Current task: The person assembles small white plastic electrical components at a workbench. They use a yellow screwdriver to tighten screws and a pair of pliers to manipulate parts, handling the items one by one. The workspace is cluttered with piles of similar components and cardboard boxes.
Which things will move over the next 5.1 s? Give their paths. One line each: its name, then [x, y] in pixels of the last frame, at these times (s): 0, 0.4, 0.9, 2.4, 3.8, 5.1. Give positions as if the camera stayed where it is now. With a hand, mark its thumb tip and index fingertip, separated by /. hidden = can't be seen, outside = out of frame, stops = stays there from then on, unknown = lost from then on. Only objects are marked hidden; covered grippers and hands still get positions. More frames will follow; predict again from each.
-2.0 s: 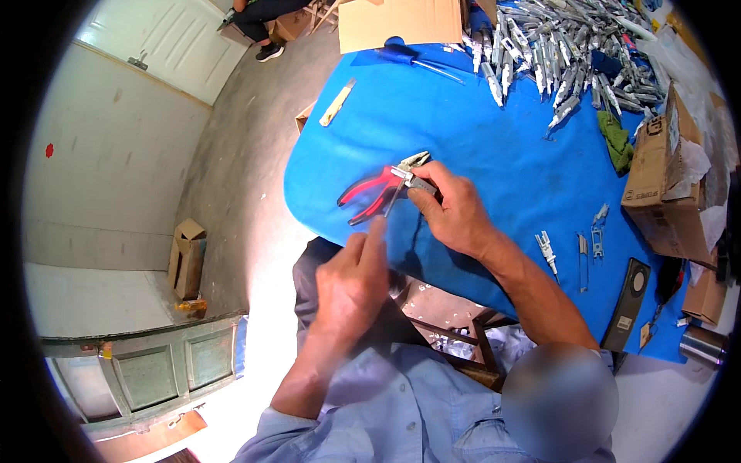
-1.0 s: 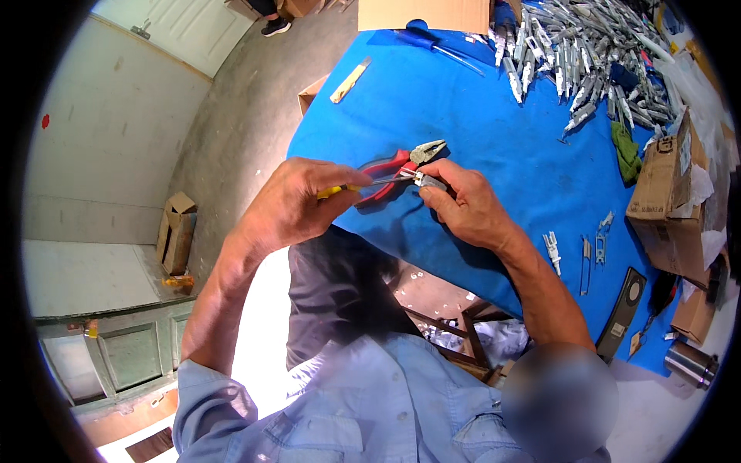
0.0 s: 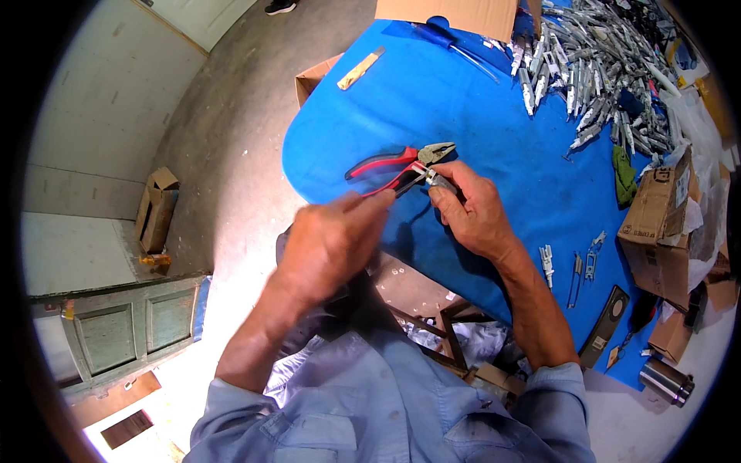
yellow-handled screwdriver: [380, 201] [355, 188] [357, 185] [370, 186] [357, 153] [357, 153]
small silver and white component: [439, 181] [436, 189] [439, 193] [438, 204] [444, 173] [437, 176]
left hand: [378, 218]/[391, 198] [360, 197]/[379, 184] [360, 195]/[377, 184] [363, 191]/[376, 183] [423, 179]/[423, 162] [409, 164]/[415, 172]
right hand: [434, 194]/[432, 179] [434, 201]/[428, 189] [440, 204]/[427, 194] [442, 210]/[424, 199] [442, 188]/[433, 159] [437, 191]/[428, 163]

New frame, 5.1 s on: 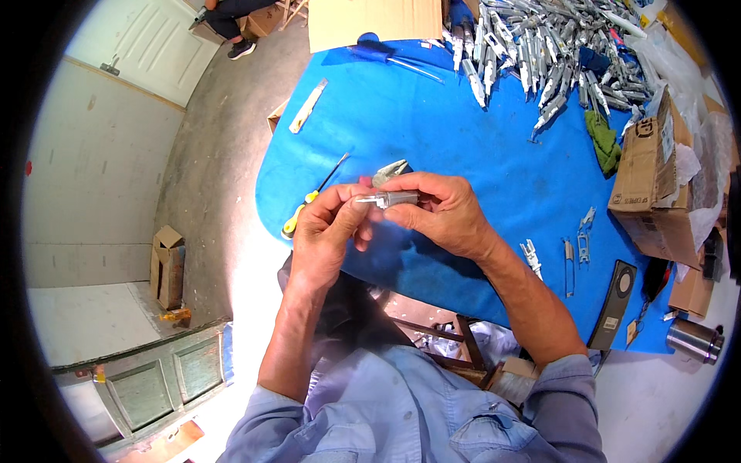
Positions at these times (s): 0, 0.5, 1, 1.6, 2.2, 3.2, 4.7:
left hand: [361, 194]/[371, 199] [367, 200]/[372, 195] [368, 199]/[365, 193] [369, 196]/[370, 193] [366, 196]/[369, 195] [366, 201]/[360, 191] [362, 197]/[354, 179]
right hand: [392, 215]/[379, 188] [393, 211]/[384, 190] [390, 201]/[385, 166] [396, 195]/[390, 163] [396, 193]/[396, 178] [395, 202]/[395, 183] [394, 208]/[397, 189]

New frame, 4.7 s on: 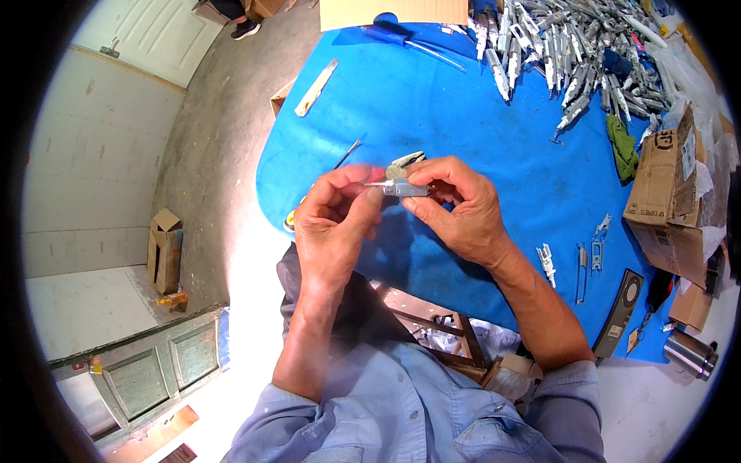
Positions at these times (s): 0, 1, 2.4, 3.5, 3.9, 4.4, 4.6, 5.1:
small silver and white component: [402, 189] [410, 181] [408, 183] [442, 190] [439, 209] [455, 286] [489, 253] [519, 195]
left hand: [375, 191]/[366, 170] [382, 186]/[382, 176] [390, 185]/[391, 167] [291, 112]/[295, 100] [233, 209]/[240, 196] [224, 201]/[235, 190] [252, 181]/[261, 169] [272, 163]/[282, 152]
right hand: [409, 204]/[414, 184] [421, 194]/[420, 174] [408, 192]/[401, 169] [433, 193]/[433, 190] [438, 195]/[439, 194] [470, 261]/[463, 263] [499, 228]/[492, 232] [523, 172]/[518, 180]

